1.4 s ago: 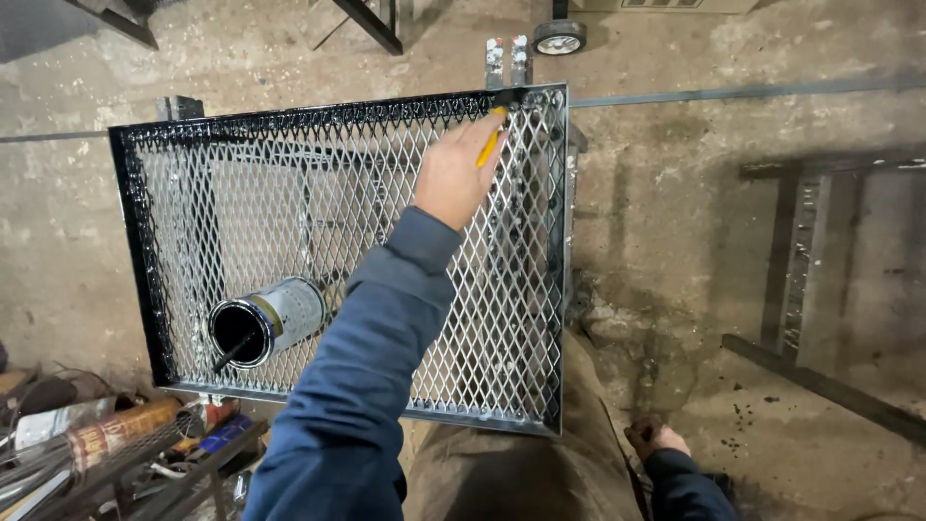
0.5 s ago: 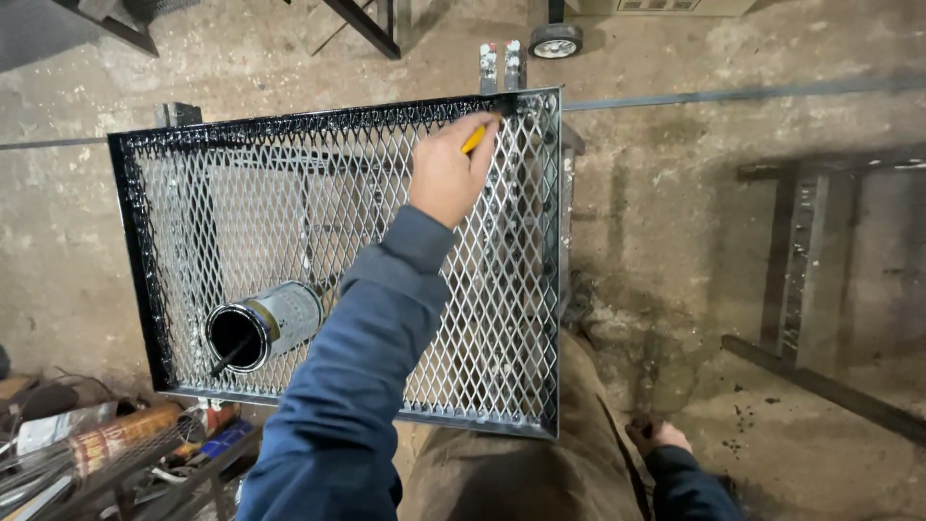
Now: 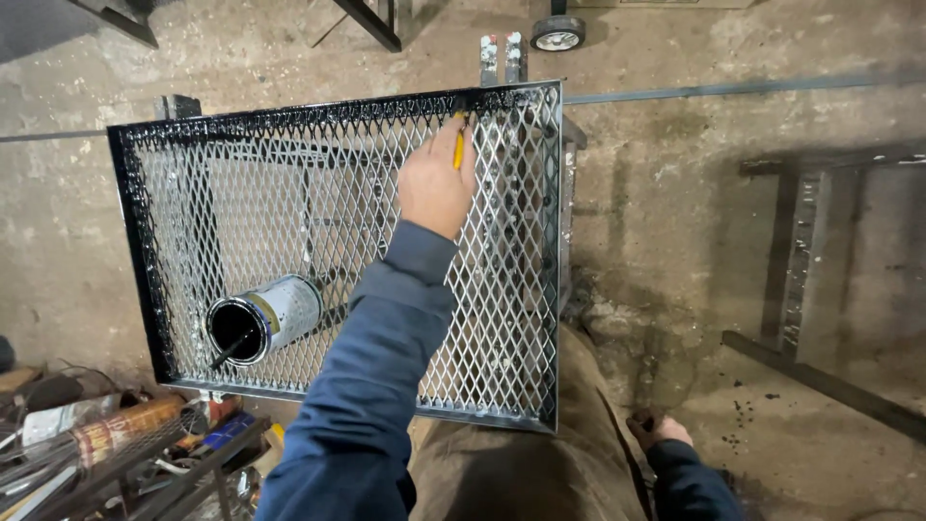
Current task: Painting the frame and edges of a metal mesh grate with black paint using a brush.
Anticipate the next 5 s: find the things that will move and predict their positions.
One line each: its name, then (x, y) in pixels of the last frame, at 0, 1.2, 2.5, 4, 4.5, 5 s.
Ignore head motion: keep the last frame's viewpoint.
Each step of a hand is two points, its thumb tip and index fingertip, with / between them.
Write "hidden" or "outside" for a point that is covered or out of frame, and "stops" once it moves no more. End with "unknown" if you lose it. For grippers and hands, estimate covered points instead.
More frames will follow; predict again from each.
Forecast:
yellow-handled paintbrush: (460, 133) (492, 135) (398, 137) (183, 361) (205, 339) (200, 339)
left hand: (474, 134)/(465, 116) (486, 142)/(485, 120) (386, 140)/(393, 130) (186, 366)/(176, 356) (208, 343)/(202, 333) (201, 345)/(196, 334)
right hand: (627, 421)/(638, 418) (634, 417)/(644, 412) (642, 410)/(652, 408) (621, 444)/(628, 434) (617, 448)/(624, 439) (613, 453)/(618, 440)

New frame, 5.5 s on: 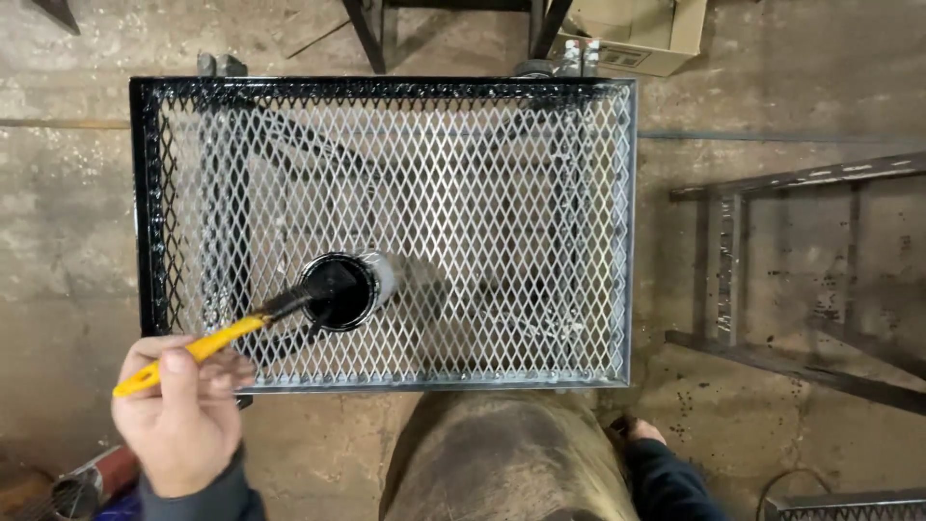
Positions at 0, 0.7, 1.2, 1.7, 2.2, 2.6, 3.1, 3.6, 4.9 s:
yellow-handled paintbrush: (234, 331) (586, 110) (605, 99) (600, 95) (591, 119) (611, 118) (594, 109) (571, 108) (612, 115)
left hand: (189, 346)/(196, 340) (588, 115)/(579, 106) (612, 101)/(602, 93) (613, 88)/(597, 86) (603, 120)/(592, 105) (618, 125)/(608, 109) (598, 118)/(592, 107) (574, 120)/(564, 109) (619, 108)/(609, 102)
right hand: (606, 429)/(616, 418) (605, 421)/(613, 419) (615, 428)/(621, 430) (616, 430)/(624, 428) (617, 433)/(624, 432) (619, 432)/(625, 431) (620, 432)/(627, 430) (622, 433)/(631, 432) (629, 427)/(635, 425)

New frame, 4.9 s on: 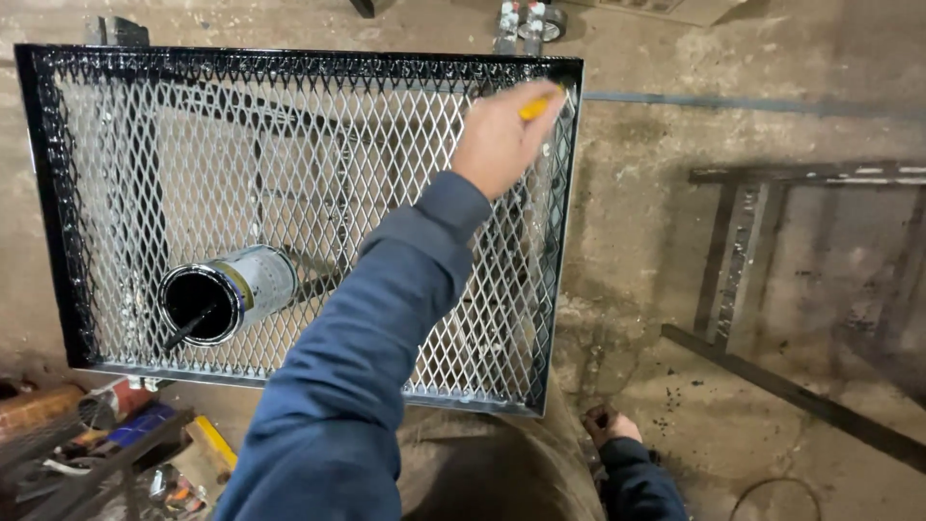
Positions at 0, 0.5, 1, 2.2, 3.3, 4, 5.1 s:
yellow-handled paintbrush: (547, 101) (583, 70) (580, 68) (594, 106) (593, 113) (536, 98) (121, 393)
left hand: (553, 93)/(547, 82) (600, 65)/(589, 59) (600, 59)/(587, 71) (595, 109)/(600, 96) (605, 105)/(589, 128) (539, 92)/(544, 90) (126, 400)/(117, 382)
right hand: (583, 417)/(591, 416) (585, 423)/(594, 423) (587, 426)/(596, 423) (596, 420)/(604, 418) (601, 414)/(611, 412) (599, 401)/(609, 399) (558, 433)/(560, 424)

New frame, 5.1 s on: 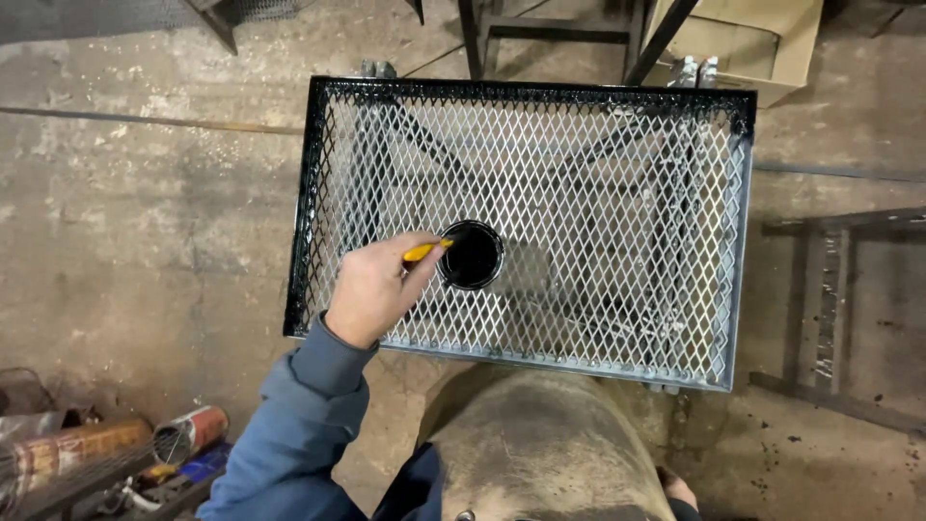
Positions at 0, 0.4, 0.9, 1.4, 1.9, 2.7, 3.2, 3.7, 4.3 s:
yellow-handled paintbrush: (435, 247) (445, 230) (452, 233) (447, 230) (356, 229) (707, 141) (704, 136) (702, 123) (706, 136)
left hand: (439, 253)/(434, 238) (453, 234)/(448, 223) (457, 236)/(454, 225) (451, 233)/(447, 223) (341, 214)/(345, 230) (710, 141)/(705, 138) (707, 138)/(705, 131) (709, 122)/(706, 118) (712, 135)/(708, 130)
right hand: (651, 471)/(650, 464) (648, 481)/(655, 472) (647, 483)/(655, 476) (633, 490)/(641, 480) (630, 478)/(631, 472) (640, 515)/(641, 511) (652, 515)/(654, 517) (659, 520)/outside (661, 517)/(666, 518)

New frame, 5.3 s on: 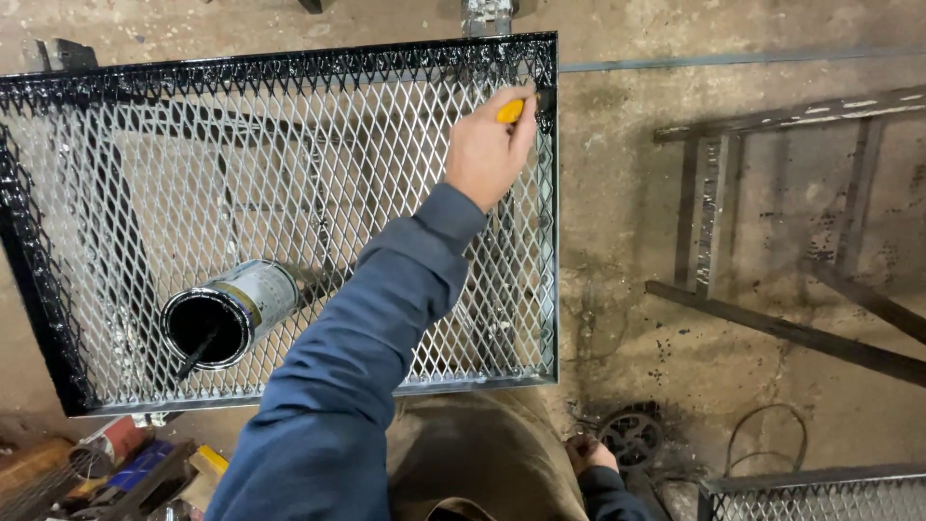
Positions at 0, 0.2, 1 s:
left hand: (531, 107)/(532, 94) (542, 89)/(535, 83) (522, 126)/(519, 105)

